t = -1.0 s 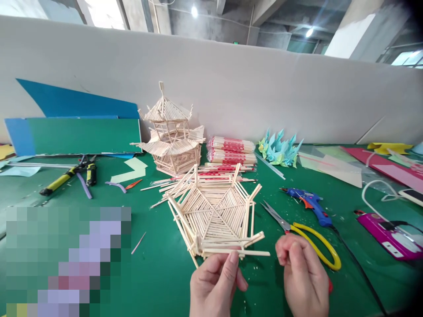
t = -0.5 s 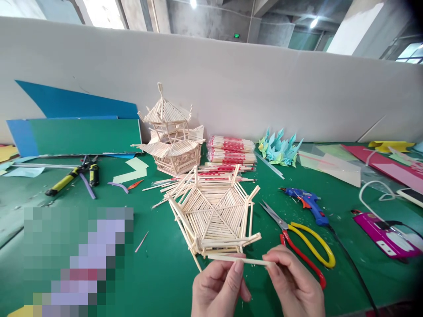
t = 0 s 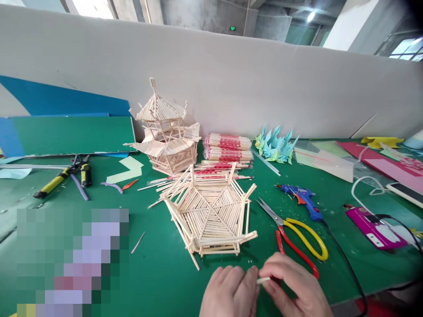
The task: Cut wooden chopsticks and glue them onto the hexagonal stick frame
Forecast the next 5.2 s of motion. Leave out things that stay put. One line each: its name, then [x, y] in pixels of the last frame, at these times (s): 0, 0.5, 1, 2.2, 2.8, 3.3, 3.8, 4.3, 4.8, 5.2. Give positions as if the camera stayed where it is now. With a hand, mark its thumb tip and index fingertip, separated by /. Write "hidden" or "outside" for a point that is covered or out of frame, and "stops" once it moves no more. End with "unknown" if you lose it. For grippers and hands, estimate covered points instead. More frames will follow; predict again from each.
short wooden chopstick piece: [256, 282] [234, 270] [239, 258] [229, 265] [233, 268] [234, 270] [236, 277] [237, 277] hidden hidden
scissors with red and yellow handles: [283, 225] [285, 226] [318, 238] [266, 271] [268, 281] [267, 282] [267, 291] [268, 293] [269, 296] [268, 286]
left hand: [253, 281]/[257, 276] [241, 253]/[250, 262] [242, 249]/[253, 260] [230, 264]/[245, 257] [227, 276]/[240, 269] [226, 277]/[239, 263] [228, 285]/[240, 283] [226, 288]/[239, 286] [227, 288]/[237, 291] [227, 282]/[244, 280]
right hand: [270, 276]/[265, 276] [301, 237]/[297, 229] [323, 257]/[313, 236] [274, 309]/[271, 252] outside/[261, 265] [267, 312]/[259, 270] outside/[255, 279] outside/[256, 281] outside/[254, 278] [270, 315]/[265, 262]

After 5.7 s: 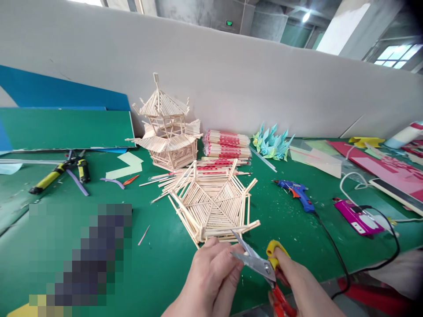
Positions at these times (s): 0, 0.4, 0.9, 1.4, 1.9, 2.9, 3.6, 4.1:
short wooden chopstick piece: hidden hidden hidden hidden hidden [253, 250] [231, 233] [228, 232]
scissors with red and yellow handles: [270, 271] [272, 274] [268, 265] [267, 262] [270, 268] [279, 215] stops
left hand: [241, 260]/[255, 262] [247, 269]/[263, 270] [240, 261]/[255, 263] [245, 256]/[261, 269] [255, 263]/[257, 293] [249, 255]/[250, 265] [238, 239]/[246, 240] [232, 227]/[239, 256]
right hand: [270, 308]/[264, 253] [274, 305]/[268, 252] [269, 291]/[267, 244] [267, 287]/[263, 239] [271, 290]/[262, 261] [258, 257]/[248, 248] [255, 232]/[251, 229] [267, 227]/[263, 211]

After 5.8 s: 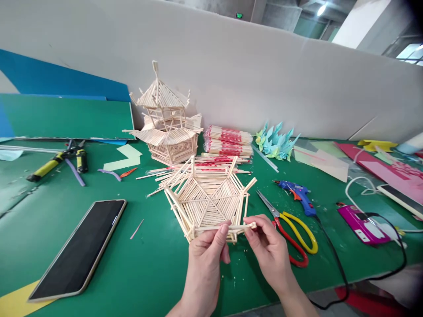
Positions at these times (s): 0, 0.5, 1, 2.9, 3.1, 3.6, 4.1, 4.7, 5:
short wooden chopstick piece: [223, 227] [223, 229] [222, 233] [229, 264] [222, 264] [232, 257] [221, 258] stops
scissors with red and yellow handles: [278, 217] [278, 217] [278, 217] [278, 217] [278, 218] [274, 228] [268, 242] [259, 264] [259, 265]
left hand: [229, 225]/[226, 259] [228, 224]/[232, 250] [226, 231]/[229, 266] [236, 254]/[245, 261] [231, 249]/[238, 244] [235, 246]/[242, 245] [223, 264]/[231, 251] [225, 261]/[233, 267] [225, 260]/[233, 270]
right hand: [247, 231]/[244, 225] [248, 232]/[245, 226] [248, 236]/[244, 222] [288, 237]/[284, 228] [294, 230]/[291, 224] unknown

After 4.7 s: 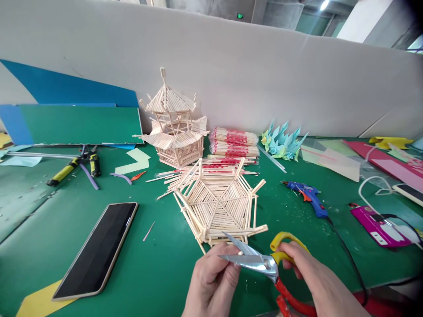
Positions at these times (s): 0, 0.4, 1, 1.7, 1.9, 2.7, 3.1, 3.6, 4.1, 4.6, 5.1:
short wooden chopstick piece: [238, 262] [238, 260] [241, 263] [243, 268] [243, 267] hidden hidden [247, 262] [254, 265] [251, 262] [252, 258]
scissors with red and yellow handles: [273, 267] [272, 267] [274, 272] [277, 279] [277, 280] [281, 282] [283, 283] [293, 212] stops
left hand: [239, 263]/[248, 269] [239, 262]/[248, 272] [244, 267]/[254, 274] [245, 273]/[258, 272] [243, 270]/[256, 271] [248, 280]/[261, 287] [249, 276]/[259, 289] [250, 263]/[259, 266] [254, 269]/[264, 277] [254, 266]/[259, 277] [261, 262]/[263, 281]
right hand: [283, 300]/[285, 245] [285, 302]/[279, 247] [286, 299]/[277, 258] [289, 311]/[276, 270] [288, 310]/[275, 267] unknown

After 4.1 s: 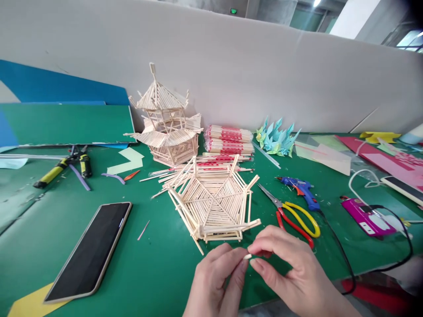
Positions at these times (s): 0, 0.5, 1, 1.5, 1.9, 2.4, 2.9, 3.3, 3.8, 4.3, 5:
short wooden chopstick piece: [245, 259] [243, 256] [244, 252] [238, 250] [238, 250] [236, 247] [236, 245] [233, 245] [233, 246] stops
scissors with red and yellow handles: [282, 207] [282, 207] [282, 207] [282, 207] [282, 207] [282, 207] [290, 199] [277, 246] [273, 251] [274, 254] [286, 200]
left hand: [246, 262]/[256, 269] [245, 260]/[251, 269] [252, 255]/[254, 273] [245, 245]/[250, 257] [241, 241]/[250, 250] [239, 233]/[246, 240] [239, 232]/[247, 234] [239, 244]/[247, 254] [234, 248]/[245, 250] [237, 251]/[249, 257] [235, 248]/[245, 252]
right hand: [256, 259]/[250, 258] [254, 248]/[250, 259] [254, 254]/[247, 250] [259, 252]/[261, 256] [313, 207]/[314, 201] [303, 204]/[304, 199] [304, 213]/[301, 208] [293, 273]/[284, 230] [292, 270]/[280, 231] [289, 273]/[275, 236] [288, 212]/[289, 205]

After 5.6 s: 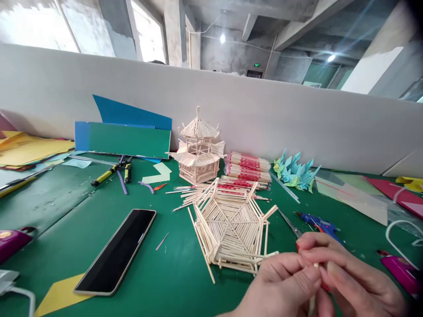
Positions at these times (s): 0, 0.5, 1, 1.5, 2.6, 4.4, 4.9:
short wooden chopstick piece: [313, 291] [280, 292] [287, 295] [257, 284] [248, 254] [248, 268] hidden
left hand: [320, 266]/[332, 291] [286, 267]/[295, 284] [298, 298]/outside [240, 266]/[245, 268] [241, 248]/[247, 254] [242, 257]/[243, 259] unknown

